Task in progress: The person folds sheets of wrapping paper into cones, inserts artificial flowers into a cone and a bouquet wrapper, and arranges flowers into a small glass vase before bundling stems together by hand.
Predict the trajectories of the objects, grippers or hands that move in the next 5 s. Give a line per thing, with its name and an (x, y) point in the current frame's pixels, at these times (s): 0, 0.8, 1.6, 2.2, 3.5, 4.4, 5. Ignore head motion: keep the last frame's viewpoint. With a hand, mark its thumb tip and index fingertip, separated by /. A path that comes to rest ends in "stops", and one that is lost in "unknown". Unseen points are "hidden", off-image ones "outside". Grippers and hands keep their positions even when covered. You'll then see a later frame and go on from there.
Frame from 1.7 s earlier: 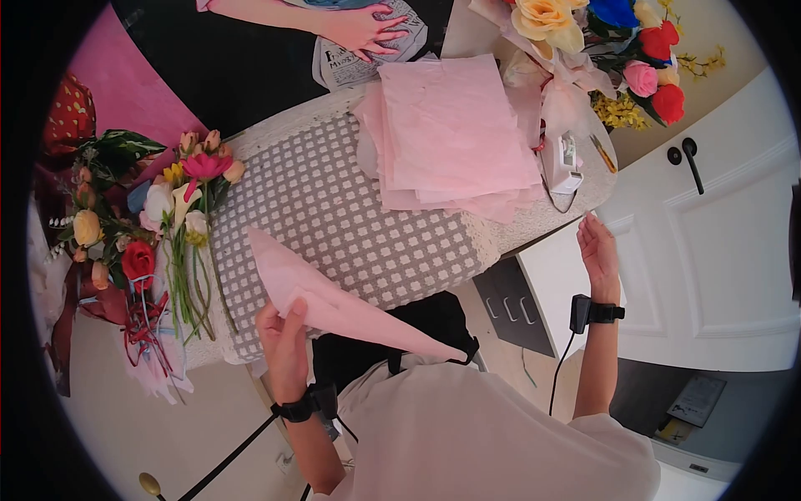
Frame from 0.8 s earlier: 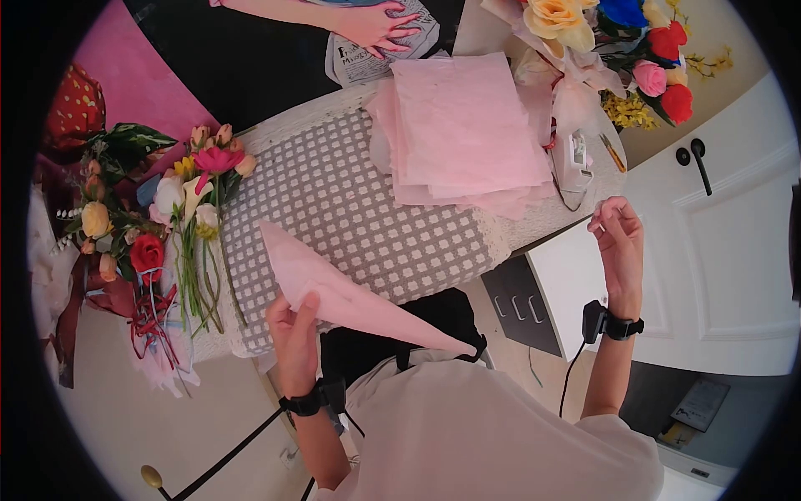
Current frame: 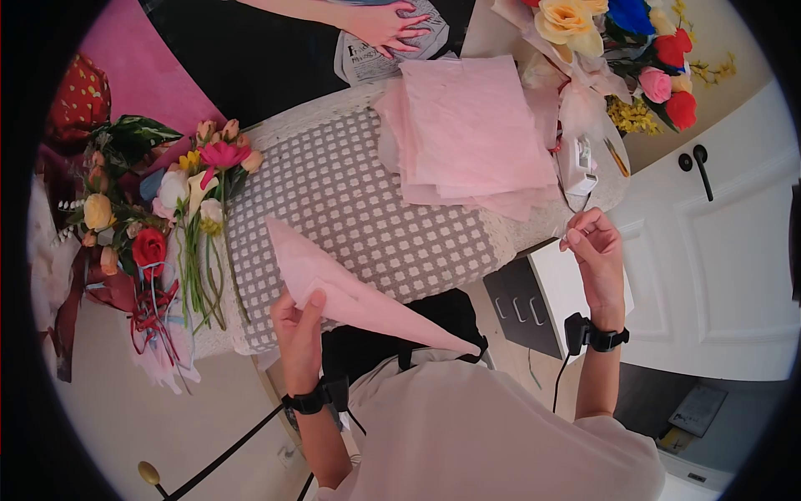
pink paper cone: (343, 293) (342, 294) (346, 296) (345, 291) (329, 284) (321, 290) (330, 304)
left hand: (315, 295)/(316, 278) (315, 296)/(317, 278) (317, 295)/(318, 278) (333, 296)/(333, 283) (334, 294)/(334, 280) (343, 317)/(339, 299) (344, 332)/(336, 310)
right hand: (570, 232)/(577, 231) (598, 225)/(599, 225) (609, 223)/(614, 219) (434, 290)/(435, 283) (344, 284)/(349, 278) (348, 306)/(348, 292) (357, 317)/(356, 289)

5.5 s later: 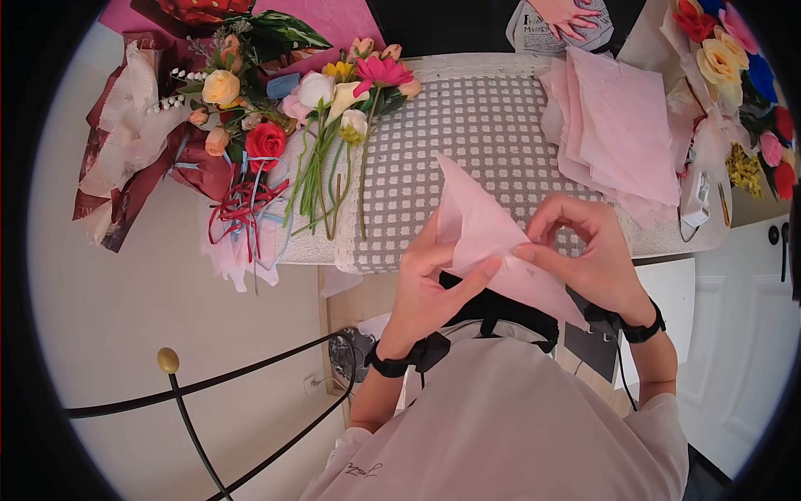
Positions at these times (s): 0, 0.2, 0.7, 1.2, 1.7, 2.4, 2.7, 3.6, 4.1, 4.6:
pink paper cone: (491, 235) (484, 238) (472, 238) (478, 239) (496, 244) (509, 247) (511, 248) (518, 248) stops
left hand: (494, 267)/(495, 246) (493, 266)/(493, 245) (491, 269)/(489, 245) (498, 273)/(496, 249) (500, 272)/(497, 249) (516, 280)/(514, 267) (518, 287)/(527, 267) (525, 276)/(523, 270) (526, 275)/(520, 270) (525, 267)/(521, 261)
right hand: (522, 251)/(533, 243) (520, 254)/(531, 246) (540, 252)/(541, 236) (527, 269)/(530, 247) (546, 262)/(542, 207) (537, 280)/(529, 270) (534, 287)/(526, 271) (548, 280)/(550, 266) (551, 272)/(555, 260) (553, 266)/(554, 259)

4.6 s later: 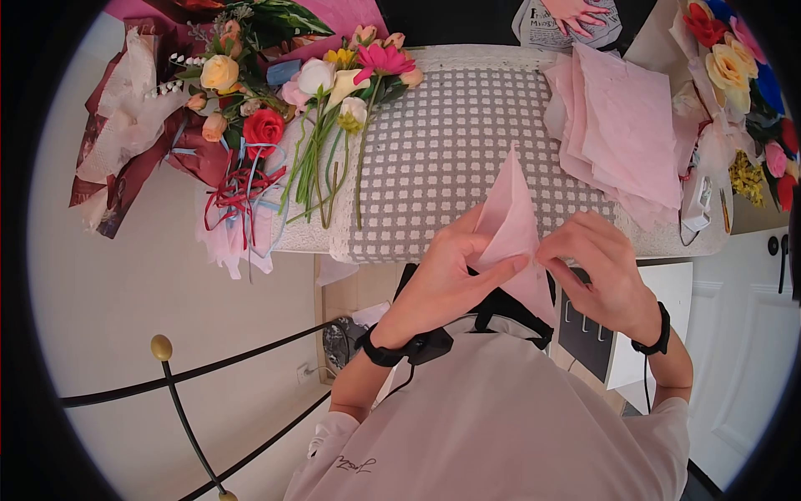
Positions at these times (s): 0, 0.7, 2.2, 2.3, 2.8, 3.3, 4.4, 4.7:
pink paper cone: (514, 238) (510, 223) (506, 221) (502, 217) (520, 221) (522, 243) (593, 233) (566, 288)
left hand: (522, 263)/(519, 257) (525, 252)/(519, 244) (515, 258)/(508, 247) (517, 254)/(507, 243) (524, 242)/(522, 232) (532, 274)/(526, 249) (533, 318)/(475, 193) (544, 308)/(536, 233)
right hand: (552, 263)/(553, 257) (542, 265)/(552, 241) (569, 243)/(577, 240) (583, 241)/(590, 240) (604, 275)/(606, 256) (537, 264)/(529, 261) (565, 264)/(563, 249) (512, 364)/(553, 235)

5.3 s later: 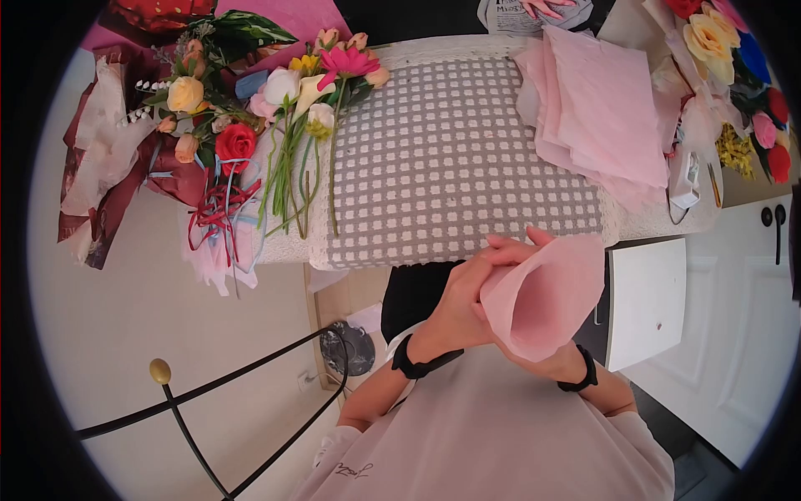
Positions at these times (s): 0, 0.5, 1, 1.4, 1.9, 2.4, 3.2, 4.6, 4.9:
pink paper cone: (541, 298) (533, 270) (522, 309) (496, 310) (430, 284) (350, 267) (299, 249) (275, 205) (287, 244)
white artificial rose: (283, 88) (283, 88) (283, 88) (283, 88) (283, 88) (283, 88) (353, 52) (444, 57) (458, 61)
cream calla lily: (312, 91) (312, 91) (312, 91) (312, 91) (312, 91) (312, 91) (394, 57) (482, 87) (477, 83)
left hand: (533, 319)/(521, 259) (508, 293)/(500, 246) (498, 338)/(505, 282) (472, 340)/(471, 292) (414, 321)/(402, 285) (362, 310)/(345, 275) (348, 284)/(340, 269) (323, 246)/(321, 233) (350, 273)/(341, 270)
right hand: (480, 317)/(511, 248) (561, 361)/(669, 278) (530, 410)/(512, 333) (472, 397)/(466, 338) (390, 323)/(360, 315) (294, 156)/(265, 152) (376, 112)/(358, 110) (475, 127)/(458, 117) (451, 125)/(453, 117)

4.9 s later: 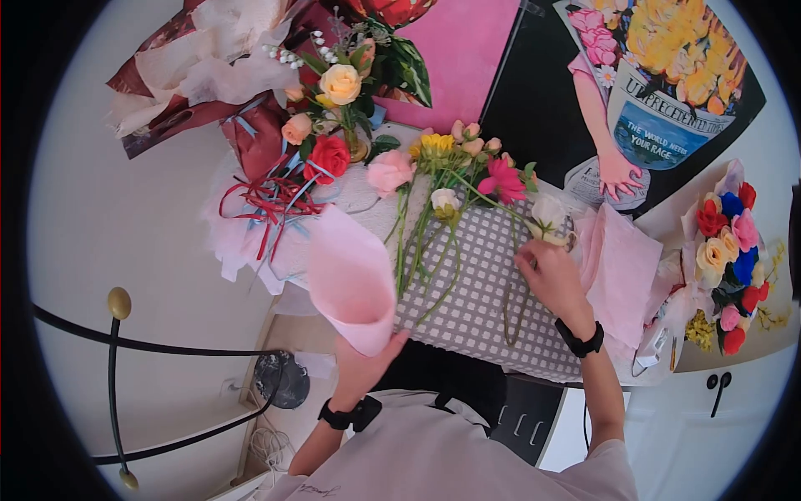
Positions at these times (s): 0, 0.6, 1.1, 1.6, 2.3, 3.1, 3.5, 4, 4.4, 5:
pink paper cone: (352, 282) (418, 336) (405, 335) (418, 339) (429, 339) (416, 341) (469, 370) (497, 359) (503, 348) (477, 333)
white artificial rose: (548, 213) (543, 212) (527, 210) (524, 206) (619, 193) (604, 232) (611, 258) (644, 363) (668, 369) (709, 338)
cream calla lily: (551, 234) hidden hidden (530, 237) stops
left hand: (401, 334)/(391, 328) (425, 378)/(413, 351) (415, 377)/(409, 351) (415, 379)/(407, 344) (437, 376)/(431, 358) (437, 361)/(442, 345) (461, 389)/(465, 358) (485, 388)/(494, 370) (500, 403)/(501, 374) (472, 379)/(465, 349)
right hand: (526, 259)/(529, 254) (519, 262)/(526, 256) (508, 253)/(511, 251) (514, 259)/(523, 265) (569, 252)/(557, 243) (535, 301)/(528, 293) (540, 325)/(534, 315) (595, 380)/(589, 364) (615, 396)/(608, 390) (769, 346)/(774, 325)

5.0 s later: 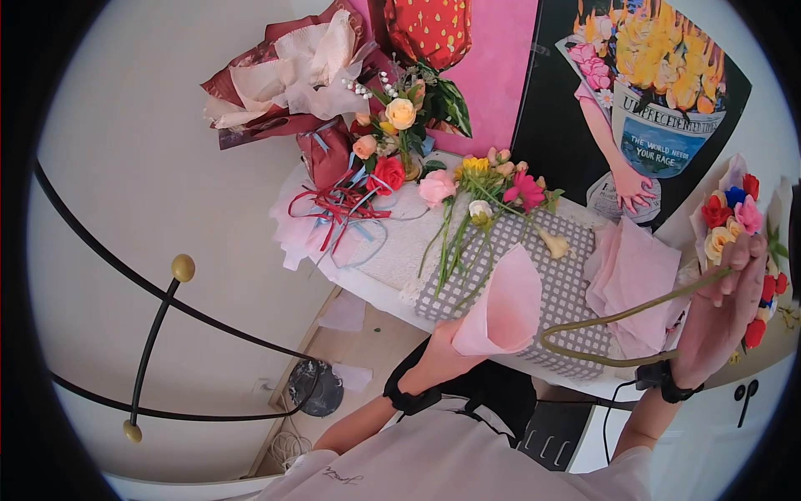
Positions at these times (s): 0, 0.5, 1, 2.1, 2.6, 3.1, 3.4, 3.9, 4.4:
pink paper cone: (503, 307) (516, 317) (507, 307) (495, 309) (486, 314) (493, 309) (479, 329) (458, 329) (450, 342)
white artificial rose: (701, 286) (666, 229) (607, 264) (568, 321) (533, 296) (521, 311) (496, 318) (470, 309) (488, 350)
left hand: (498, 349)/(492, 321) (496, 341)/(492, 322) (493, 335)/(492, 314) (492, 328)/(490, 300) (509, 333)/(503, 302) (507, 342)/(504, 319) (499, 351)/(496, 318) (481, 354)/(478, 313) (463, 357)/(455, 335)
right hand: (756, 267)/(755, 246) (607, 265)/(594, 261) (552, 306)/(556, 259) (536, 312)/(553, 248) (521, 332)/(528, 290) (511, 343)/(506, 295) (499, 343)/(485, 304) (473, 337)/(455, 295) (510, 264)/(508, 238)

